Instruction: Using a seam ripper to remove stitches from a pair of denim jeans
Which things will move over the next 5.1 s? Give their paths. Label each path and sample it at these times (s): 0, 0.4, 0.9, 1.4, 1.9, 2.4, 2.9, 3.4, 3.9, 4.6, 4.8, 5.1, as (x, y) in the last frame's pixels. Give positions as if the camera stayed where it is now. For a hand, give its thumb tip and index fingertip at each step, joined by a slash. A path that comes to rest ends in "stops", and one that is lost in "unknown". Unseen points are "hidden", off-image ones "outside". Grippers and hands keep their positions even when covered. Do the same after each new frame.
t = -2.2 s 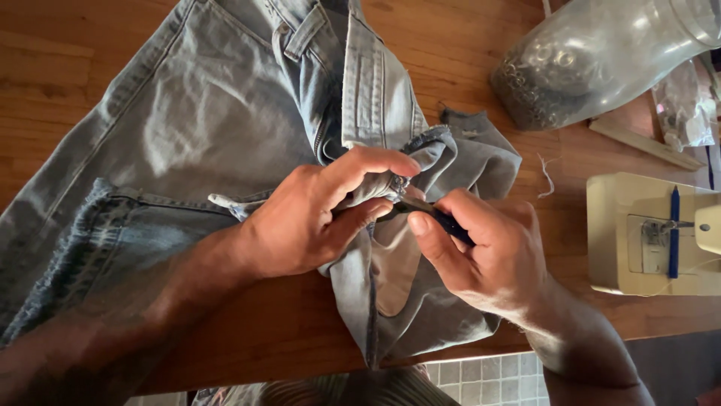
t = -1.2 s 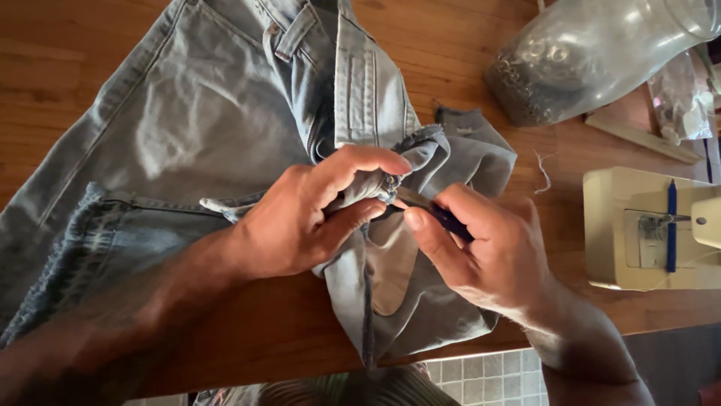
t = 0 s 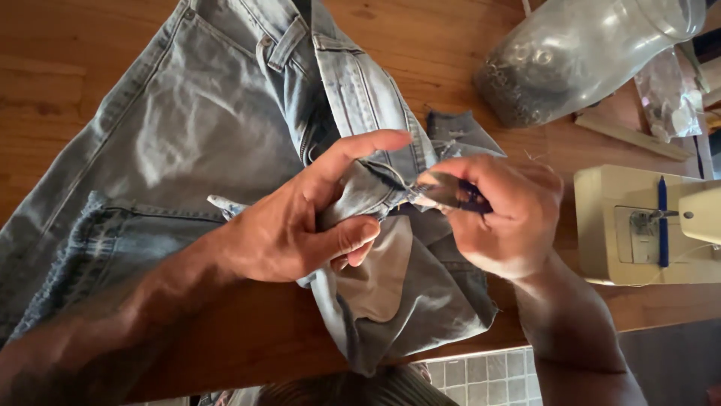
dark blue-handled thread snips: (453, 194) (468, 170) (422, 224) (421, 216) (420, 215) (420, 215) (422, 218) (422, 219) (418, 216) (422, 217) (464, 222) (432, 190)
left hand: (377, 234)/(400, 138) (375, 223)/(399, 191) (369, 212)/(381, 175) (363, 210)/(384, 179) (366, 211)/(385, 179) (367, 213)/(384, 180) (359, 213)/(391, 186) (373, 216)/(388, 177) (376, 221)/(392, 181) (375, 216)/(393, 163) (382, 196)/(373, 131) (382, 221)/(386, 140)
right hand: (438, 174)/(435, 179) (445, 174)/(428, 153) (402, 234)/(430, 244) (404, 228)/(434, 251) (404, 220)/(439, 249) (406, 222)/(438, 248) (404, 225)/(417, 242) (405, 223)/(411, 240) (403, 221)/(400, 237) (403, 224)/(421, 250) (425, 244)/(441, 236) (398, 200)/(403, 179)

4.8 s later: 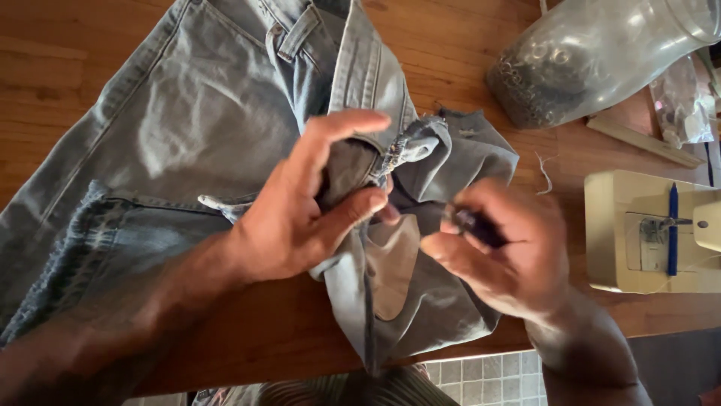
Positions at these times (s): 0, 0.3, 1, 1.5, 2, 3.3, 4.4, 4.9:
dark blue-handled thread snips: (473, 224) (441, 190) (450, 179) (449, 239) (425, 233) (428, 219) (426, 217) (424, 215)
left hand: (388, 195)/(381, 126) (389, 222)/(395, 136) (386, 242)/(414, 210) (380, 224)/(392, 186) (375, 209)/(391, 185) (381, 212)/(390, 167) (378, 213)/(398, 162) (383, 215)/(397, 160)
right hand: (433, 246)/(448, 238) (404, 199)/(411, 177) (418, 179)/(423, 185) (419, 263)/(428, 212) (407, 241)/(436, 255) (412, 226)/(456, 254) (406, 222)/(411, 221) (406, 219)/(421, 233)

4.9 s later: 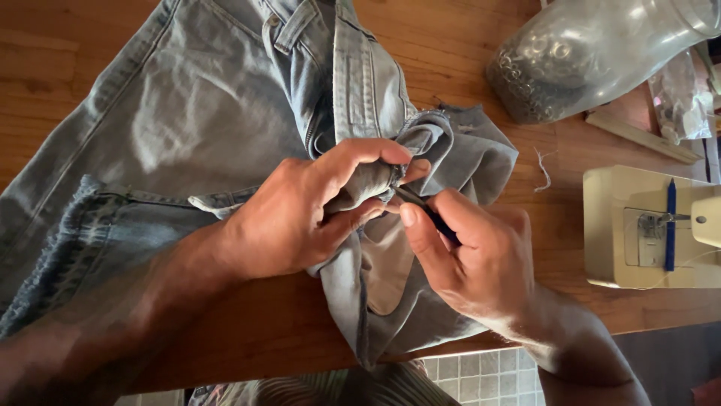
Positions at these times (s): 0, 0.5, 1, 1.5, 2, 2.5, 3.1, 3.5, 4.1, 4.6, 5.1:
light blue denim jeans: (296, 135) (295, 133) (297, 134) (292, 127) (282, 126) (290, 118) (291, 120) (288, 108) (282, 98) (281, 106) (281, 114)
dark blue-handled thread snips: (426, 210) (427, 207) (422, 208) (429, 208) (450, 172) (474, 158) (476, 136) (493, 157) (452, 213) (446, 226) (450, 213)
left hand: (385, 210)/(399, 155) (382, 215)/(405, 148) (377, 218)/(405, 152) (377, 216)/(405, 150) (365, 208)/(397, 124) (378, 201)/(370, 166) (376, 209)/(389, 194) (377, 208)/(384, 150) (371, 196)/(378, 150) (378, 215)/(387, 164) (370, 208)/(349, 171)
right hand: (409, 214)/(423, 228) (411, 209)/(456, 246) (406, 208)/(437, 227) (398, 218)/(414, 200) (430, 170)/(432, 152) (448, 154)/(480, 188) (441, 141)/(439, 148) (451, 155)/(458, 144) (439, 190)/(442, 185) (432, 244)/(450, 196) (430, 238)/(462, 186)

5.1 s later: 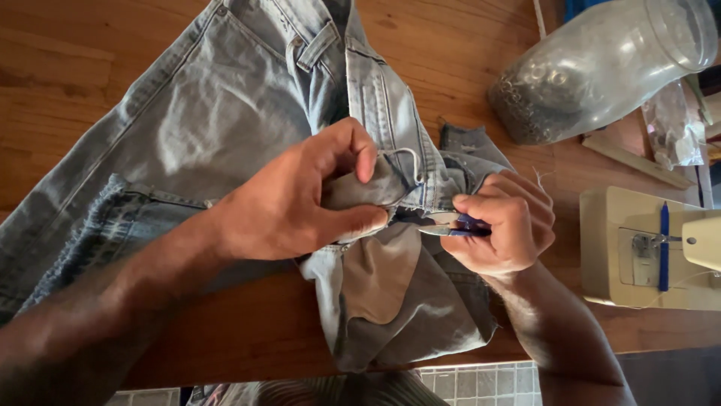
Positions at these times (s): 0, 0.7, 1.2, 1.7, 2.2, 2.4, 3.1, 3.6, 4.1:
light blue denim jeans: (302, 126) (304, 119) (302, 124) (303, 124) (296, 114) (301, 119) (300, 130) (313, 143) (319, 128)
dark blue-handled thread snips: (455, 224) (462, 225) (420, 222) (413, 223) (454, 233) (461, 226) (481, 182) (467, 169) (469, 221)
left hand: (380, 216)/(363, 181) (391, 205)/(394, 163) (393, 210)/(398, 168) (392, 218)/(405, 147) (376, 196)/(396, 123) (383, 208)/(404, 134) (394, 206)/(396, 175) (382, 205)/(356, 235) (377, 168)/(382, 205)
right hand: (436, 247)/(466, 200) (444, 226)/(456, 254) (435, 224)/(420, 265) (425, 229)/(414, 270) (385, 237)/(421, 191) (428, 211)/(433, 191) (450, 178)/(459, 213) (446, 161)/(437, 172) (419, 195)/(436, 177)

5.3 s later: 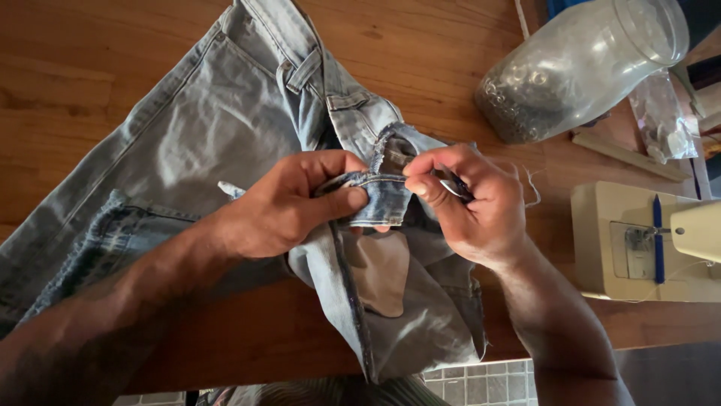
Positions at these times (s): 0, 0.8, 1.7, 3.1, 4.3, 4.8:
light blue denim jeans: (310, 140) (309, 135) (330, 150) (293, 104) (370, 73) (381, 66)
dark blue-handled thread snips: (454, 185) (450, 197) (507, 196) hidden (381, 271) (402, 246)
left hand: (366, 198)/(375, 204) (358, 219)/(345, 191) (338, 269)/(331, 210) (184, 194)/(171, 176) (261, 40)/(263, 28) (310, 35)/(315, 35)
right hand: (417, 177)/(415, 173) (427, 172)/(448, 172) (482, 184)/(494, 170) (522, 12)/outside (334, 262)/(365, 227) (370, 225)/(389, 202)

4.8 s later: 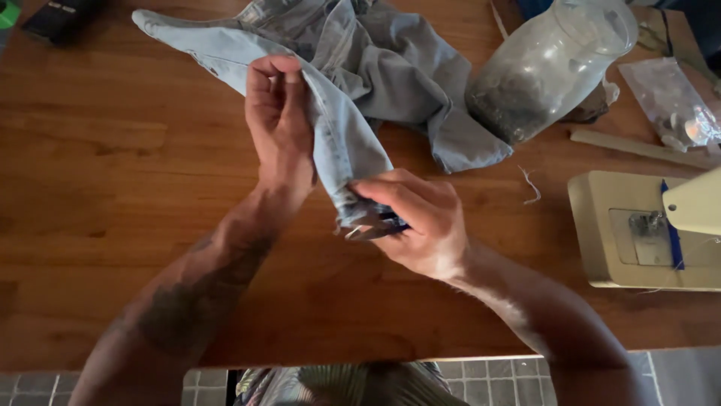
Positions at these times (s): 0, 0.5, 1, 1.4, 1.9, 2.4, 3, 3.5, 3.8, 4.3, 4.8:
light blue denim jeans: (344, 85) (335, 112) (333, 109) (329, 107) (327, 108) (320, 110) (315, 112) (307, 111) (312, 115) (320, 107) (337, 85)
dark blue-handled thread snips: (377, 227) (416, 228) (437, 194) (449, 173) (435, 193) (401, 199) (389, 238) (397, 201) (421, 193) (391, 231) (427, 191)
left hand: (291, 70)/(295, 69) (384, 246)/(346, 192) (371, 176)/(371, 166) (370, 189)/(358, 184) (371, 193)/(371, 190) (364, 199)/(366, 158) (362, 205)/(361, 145) (366, 195)/(350, 137) (349, 197)/(371, 175) (338, 163)/(347, 153) (374, 168)/(352, 117)
right hand: (351, 212)/(360, 189) (378, 220)/(395, 197) (391, 203)/(413, 161) (414, 148)/(417, 147) (400, 187)/(404, 173) (365, 197)/(376, 183) (364, 213)/(365, 211) (383, 215)/(384, 187) (387, 193)/(398, 187) (379, 203)/(397, 215) (396, 189)/(409, 190)

